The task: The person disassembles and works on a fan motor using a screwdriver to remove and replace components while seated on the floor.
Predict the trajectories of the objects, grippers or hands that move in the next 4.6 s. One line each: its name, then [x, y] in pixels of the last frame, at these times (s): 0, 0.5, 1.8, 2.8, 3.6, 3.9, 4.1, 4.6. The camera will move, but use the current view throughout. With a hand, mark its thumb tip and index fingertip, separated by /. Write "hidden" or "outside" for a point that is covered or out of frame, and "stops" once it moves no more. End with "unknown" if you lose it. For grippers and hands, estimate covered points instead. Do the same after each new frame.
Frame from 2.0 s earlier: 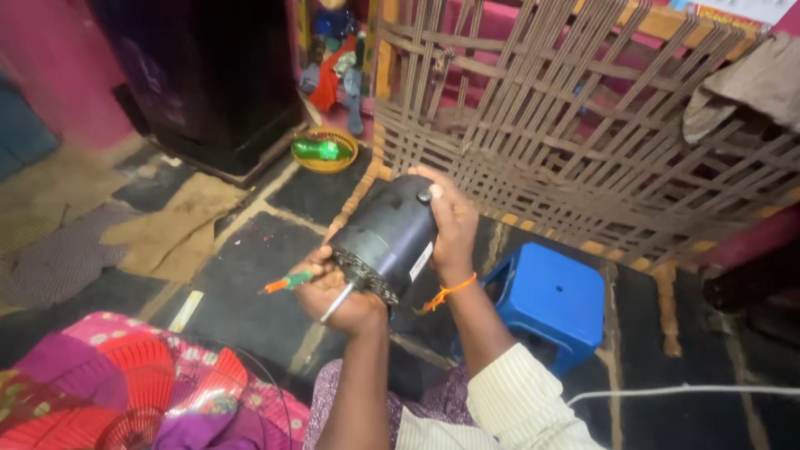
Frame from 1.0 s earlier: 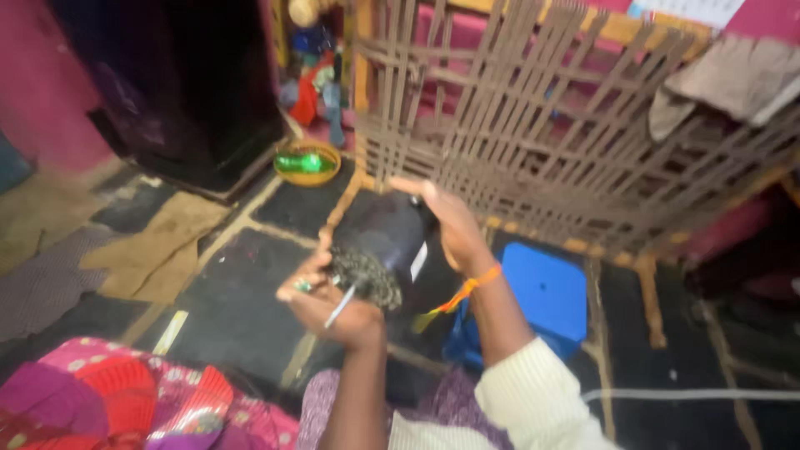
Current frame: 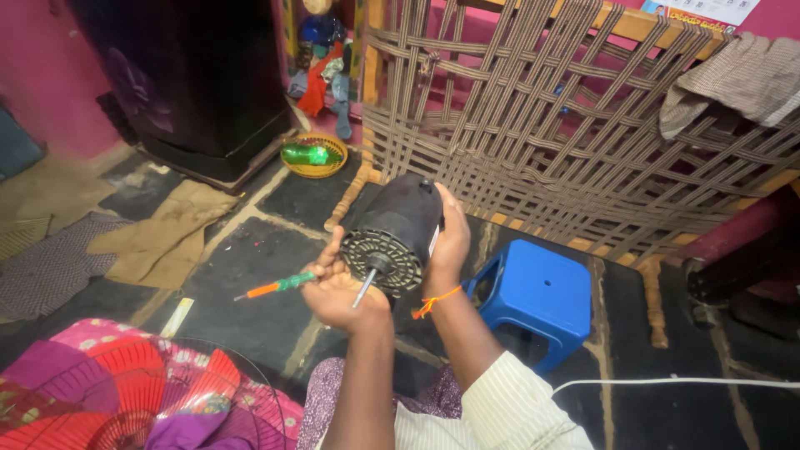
black fan motor: [392, 235] [391, 236] [402, 235] [401, 230] [400, 227] [401, 229] [406, 230] [411, 232]
green and orange screwdriver: [276, 286] [289, 286] [372, 336] [426, 245] [436, 235] [437, 234] [447, 233] [471, 252]
left hand: [307, 269]/[319, 272] [316, 279]/[327, 274] [358, 369]/[344, 362] [364, 269]/[386, 251] [408, 280]/[389, 249] [412, 279]/[388, 248] [420, 280]/[392, 250] [424, 284]/[393, 258]
right hand: [443, 206]/[434, 188] [450, 212]/[430, 203] [371, 359]/[376, 345] [431, 242]/[419, 218] [429, 225]/[422, 211] [431, 221]/[423, 208] [437, 220]/[429, 209] [449, 240]/[444, 220]

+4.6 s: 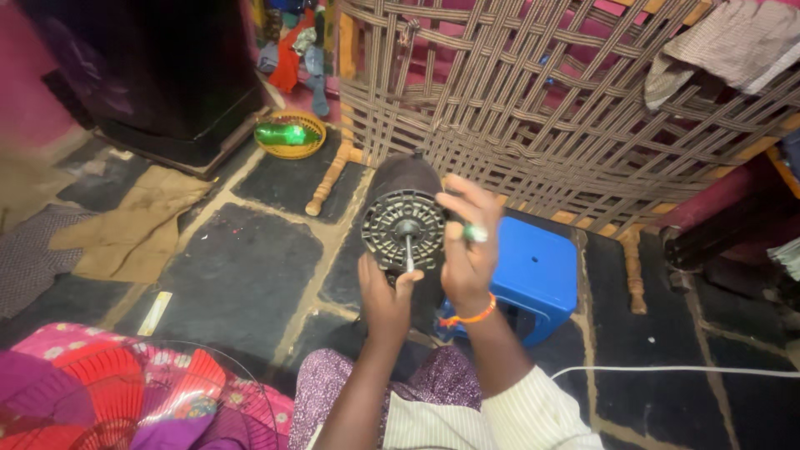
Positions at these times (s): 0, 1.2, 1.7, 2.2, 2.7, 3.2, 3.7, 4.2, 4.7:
green and orange screwdriver: [472, 233] [453, 295] [455, 293] [455, 292] [451, 293] [452, 293] [428, 311] [420, 317] [410, 303]
left hand: [420, 268]/[387, 241] [410, 280]/[362, 253] [403, 269]/[399, 261] [401, 270]/[395, 270] [398, 272]/[391, 271] [393, 278]/[382, 274] [419, 323]/[397, 309] [435, 345]/[419, 332] [415, 335]/[409, 326]
right hand: [449, 221]/[443, 200] [439, 297]/[453, 284] [443, 297]/[456, 280] [443, 295]/[455, 280] [439, 294]/[450, 281] [440, 294]/[453, 281] [416, 312]/[423, 295] [407, 318]/[412, 296] [413, 304]/[416, 287]

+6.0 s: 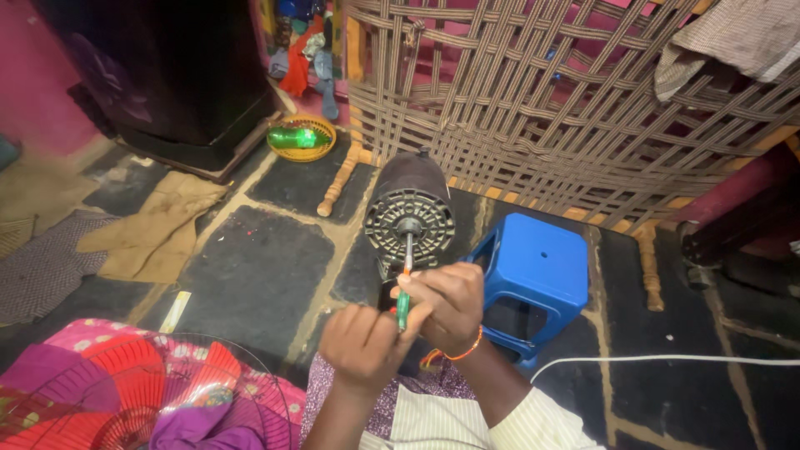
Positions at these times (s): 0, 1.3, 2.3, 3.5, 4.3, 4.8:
left hand: [426, 305]/[389, 332] [426, 325]/[411, 316] [437, 323]/[401, 315] [426, 326]/[402, 319] [437, 333]/[409, 318] [436, 341]/[411, 324]
right hand: [390, 298]/[403, 279] [393, 311]/[410, 282] [395, 303]/[406, 291] [394, 300]/[409, 283] [392, 301]/[405, 285] [400, 314]/[411, 283]

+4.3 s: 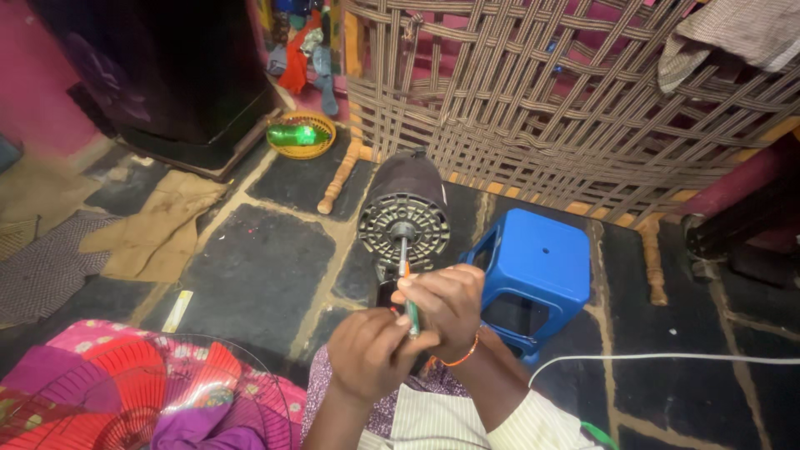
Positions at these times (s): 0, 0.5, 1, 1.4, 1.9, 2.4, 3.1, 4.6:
green and orange screwdriver: [410, 304] [414, 303] [423, 300] [433, 300] [489, 273] [474, 269] [454, 264] [458, 267]
left hand: [436, 333]/[406, 319] [434, 341]/[409, 325] [397, 273]/[391, 261] [398, 269]/[394, 261] [403, 268]/[397, 263] [400, 261]/[394, 258] [399, 257]/[392, 256] [343, 269]/[345, 259]
right hand: [389, 301]/[402, 285] [397, 314]/[408, 283] [405, 287]/[415, 279] [414, 288]/[427, 283] [472, 270]/[472, 259] [458, 267]/[457, 257] [438, 257]/[442, 245] [428, 248]/[444, 225]

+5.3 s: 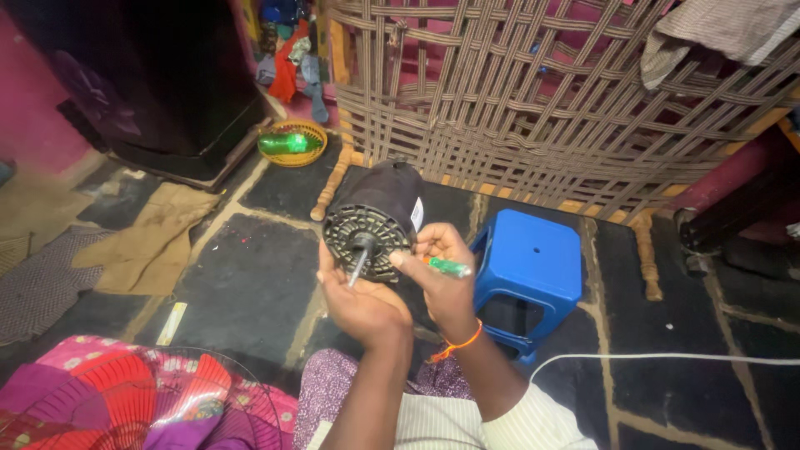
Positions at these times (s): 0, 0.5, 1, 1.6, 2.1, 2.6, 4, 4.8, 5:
green and orange screwdriver: [442, 265] [442, 262] [444, 257] [444, 258] [441, 258] [445, 258] [447, 255] [457, 251] [445, 239]
left hand: [322, 273]/[326, 231] [326, 267]/[333, 231] [327, 264]/[336, 232] [320, 260]/[337, 232] [322, 249]/[341, 227] [318, 262]/[334, 233] [318, 260]/[336, 233] [319, 260]/[334, 228] [324, 268]/[332, 231]
right hand: [396, 260]/[417, 242] [395, 260]/[421, 237] [397, 258]/[424, 240] [399, 258]/[426, 231] [397, 260]/[425, 239] [398, 257]/[424, 234] [404, 255]/[427, 234] [446, 226]/[436, 216] [432, 222]/[412, 212]

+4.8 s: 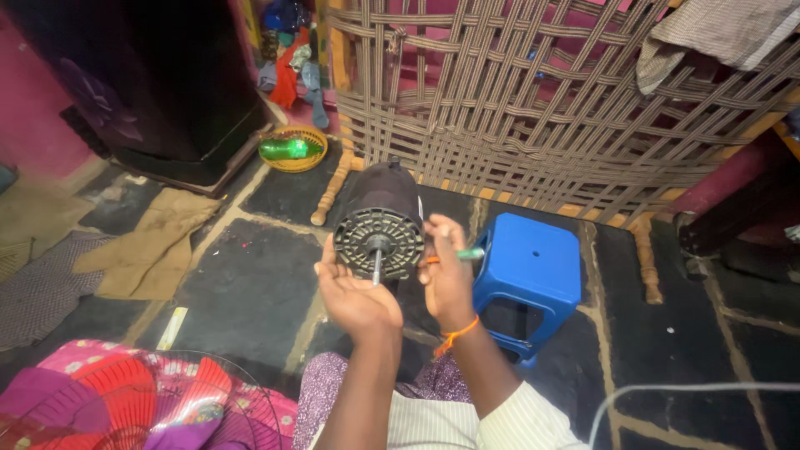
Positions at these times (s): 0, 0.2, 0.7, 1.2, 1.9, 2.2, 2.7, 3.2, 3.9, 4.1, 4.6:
green and orange screwdriver: [455, 256] [443, 244] [443, 235] [442, 235] [439, 242] [449, 265] [431, 290] [435, 283] [433, 279] stops
left hand: [318, 266]/[333, 234] [324, 274]/[331, 237] [352, 268]/[333, 234] [351, 268]/[329, 235] [347, 276]/[349, 250] [344, 276]/[341, 256] [342, 275]/[341, 257] [312, 273]/[341, 254] [318, 273]/[345, 260] [326, 278]/[348, 260] [337, 279]/[350, 259]
right hand: [444, 231]/[433, 221] [430, 227]/[410, 218] [421, 230]/[407, 235] [427, 227]/[410, 233] [420, 237]/[404, 231] [418, 253]/[416, 242] [391, 284]/[408, 268] [392, 284]/[405, 266] [390, 282]/[401, 263] [392, 282]/[402, 262] [398, 277]/[405, 258]

